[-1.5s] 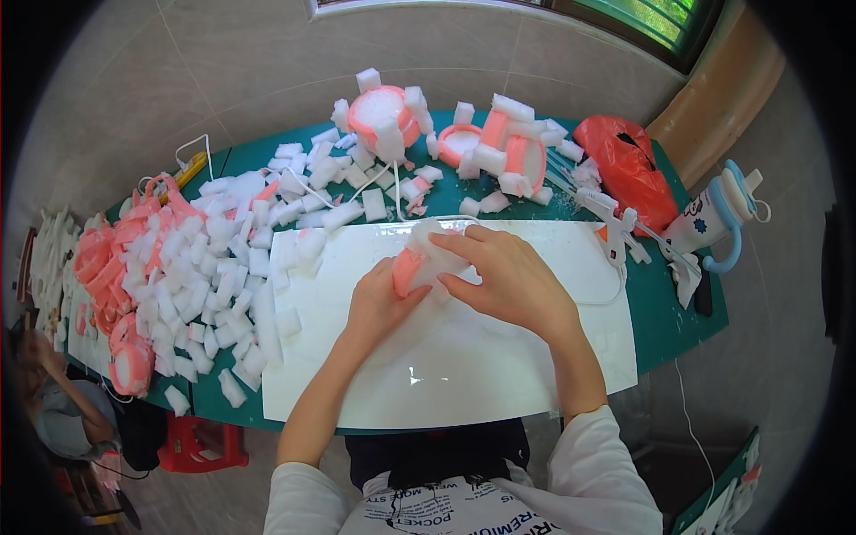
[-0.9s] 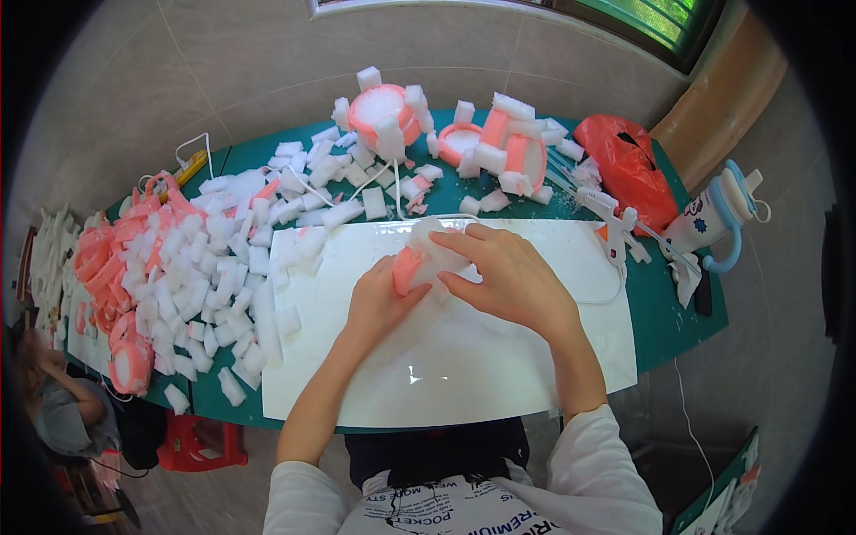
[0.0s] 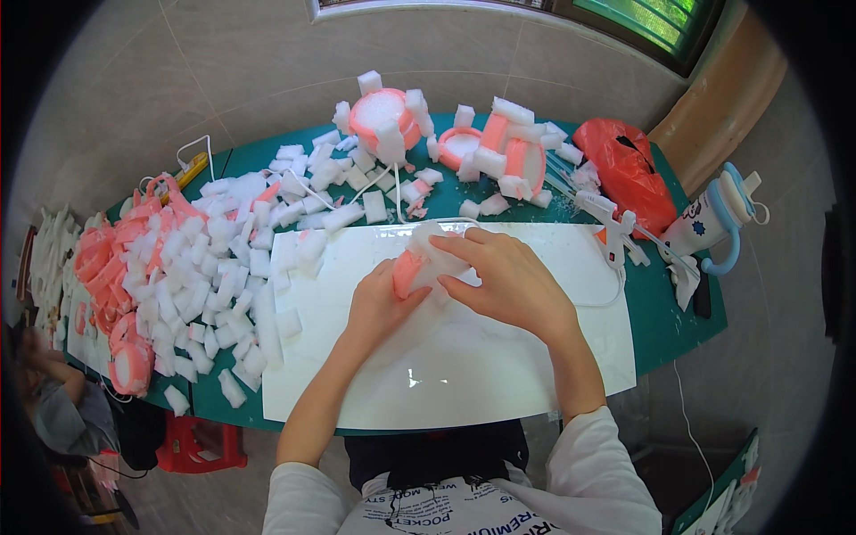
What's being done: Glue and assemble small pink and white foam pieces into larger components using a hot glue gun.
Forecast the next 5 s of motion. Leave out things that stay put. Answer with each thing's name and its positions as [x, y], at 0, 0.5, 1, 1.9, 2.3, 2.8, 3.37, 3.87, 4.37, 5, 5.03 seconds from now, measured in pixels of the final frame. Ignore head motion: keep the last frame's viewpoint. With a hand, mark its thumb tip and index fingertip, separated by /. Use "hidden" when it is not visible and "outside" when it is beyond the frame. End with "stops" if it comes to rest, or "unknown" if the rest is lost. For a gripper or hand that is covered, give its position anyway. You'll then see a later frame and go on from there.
left hand: [427, 292]/[414, 266] [427, 292]/[415, 265] [427, 291]/[415, 264] [426, 292]/[414, 266] [428, 293]/[414, 265] [427, 292]/[414, 266] [428, 292]/[411, 264] [427, 288]/[398, 241] [426, 287]/[402, 240] stops
right hand: [448, 281]/[437, 241] [448, 281]/[437, 242] [448, 279]/[435, 238] [449, 281]/[430, 239] [450, 279]/[431, 238] [451, 278]/[432, 237] [450, 279]/[433, 236] [453, 274]/[438, 231] [457, 270]/[443, 224] stops

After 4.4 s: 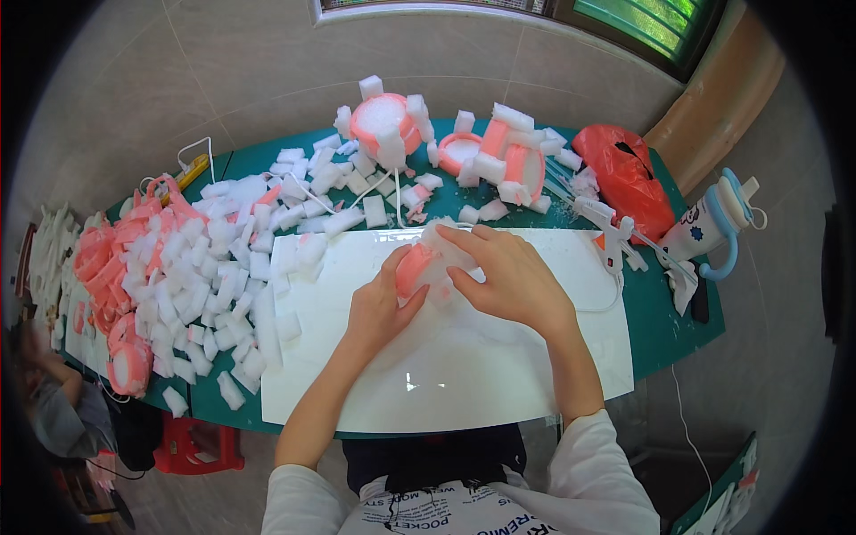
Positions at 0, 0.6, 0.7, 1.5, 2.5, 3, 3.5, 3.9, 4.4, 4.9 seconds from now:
left hand: [426, 291]/[401, 245] [415, 289]/[407, 247] [414, 289]/[407, 248] [405, 282]/[401, 258] [388, 271]/[396, 258] [410, 281]/[402, 259] stops

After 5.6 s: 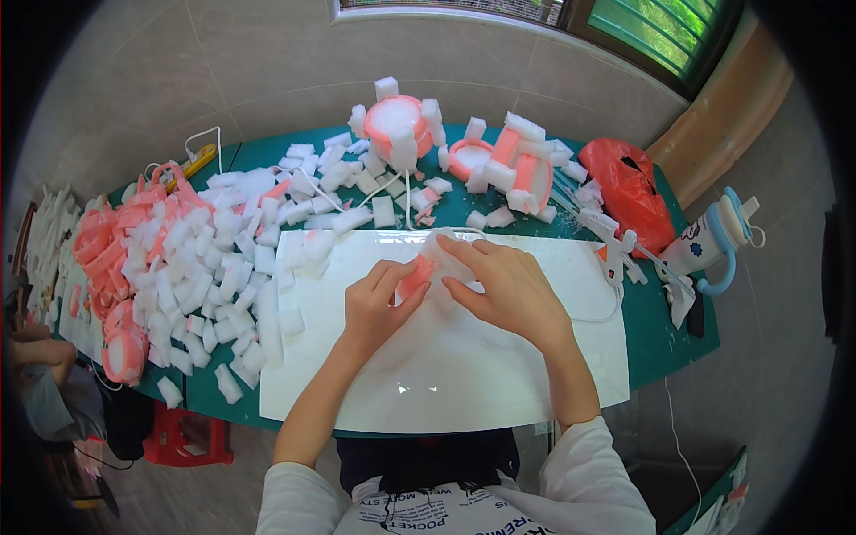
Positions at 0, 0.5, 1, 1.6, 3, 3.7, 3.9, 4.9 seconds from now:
left hand: [422, 286]/[415, 264] [420, 286]/[413, 266] [420, 285]/[415, 265] [406, 274]/[403, 264] [396, 266]/[389, 270] [406, 281]/[402, 282] [400, 278]/[399, 277] [423, 294]/[409, 276]

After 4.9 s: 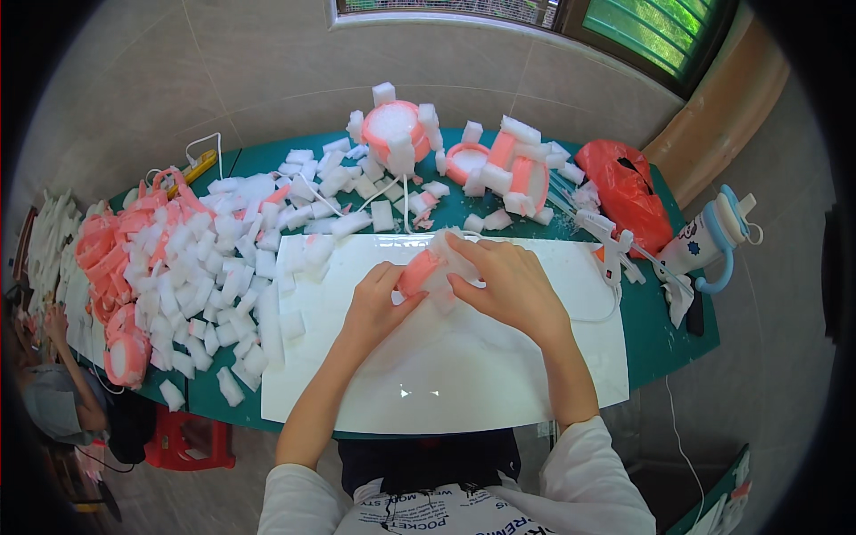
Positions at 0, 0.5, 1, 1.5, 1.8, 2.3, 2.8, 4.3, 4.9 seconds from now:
white hot glue gun: [609, 242] [609, 242] [609, 242] [609, 242] [610, 239] [611, 241] [530, 295] [502, 300] [521, 308]
left hand: [421, 297]/[408, 279] [424, 296]/[413, 275] [405, 268]/[393, 240] [403, 274]/[393, 246] [406, 274]/[402, 243] [410, 273]/[402, 242] [416, 282]/[408, 254] unknown
right hand: [456, 280]/[453, 236] [455, 276]/[451, 231] [475, 284]/[481, 243] [517, 279]/[529, 248] [611, 262]/[625, 254] [598, 257]/[600, 249] [523, 324]/[518, 307] [500, 336]/[497, 327] [526, 341]/[522, 307]

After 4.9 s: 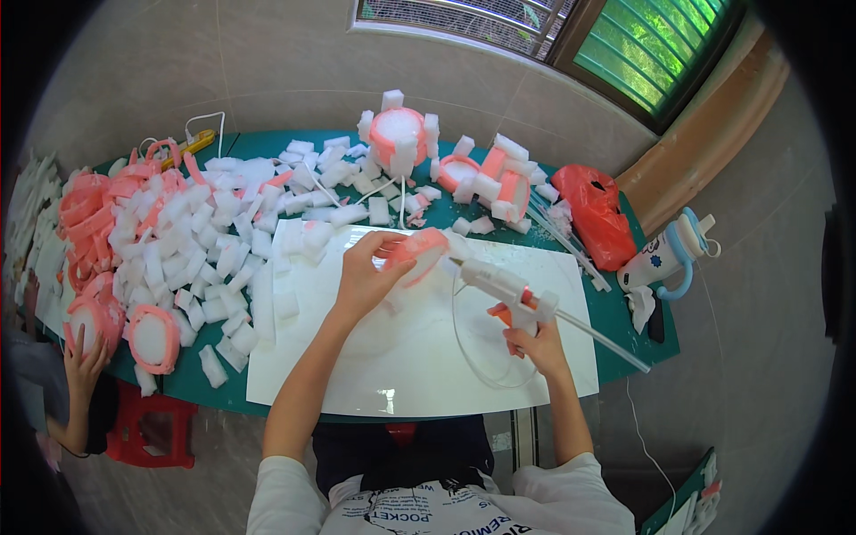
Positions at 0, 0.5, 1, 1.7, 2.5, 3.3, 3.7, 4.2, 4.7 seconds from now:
pink foam ring with white foam blocks: [419, 257] [417, 258] [418, 258] [419, 253] [415, 248] [415, 268] [412, 275] stops
white hot glue gun: [511, 293] [583, 250] [574, 247] stops
white foam block with pink strip: hidden hidden hidden hidden [241, 235] [452, 253] [449, 259] stops
left hand: [412, 267]/[404, 241] [410, 265]/[402, 240] [412, 267]/[405, 242] [424, 264]/[413, 239] [412, 261]/[402, 235] [419, 281]/[410, 257] [420, 284]/[411, 262] [418, 289]/[412, 264] [418, 291]/[414, 267]
right hand: [509, 330]/[505, 299] [574, 262]/[577, 255] [568, 264]/[576, 256] [292, 348]/[277, 329] [256, 258]/[248, 250] [452, 270]/[465, 247] [445, 278]/[458, 257] [445, 281]/[456, 261] [444, 284]/[453, 266]

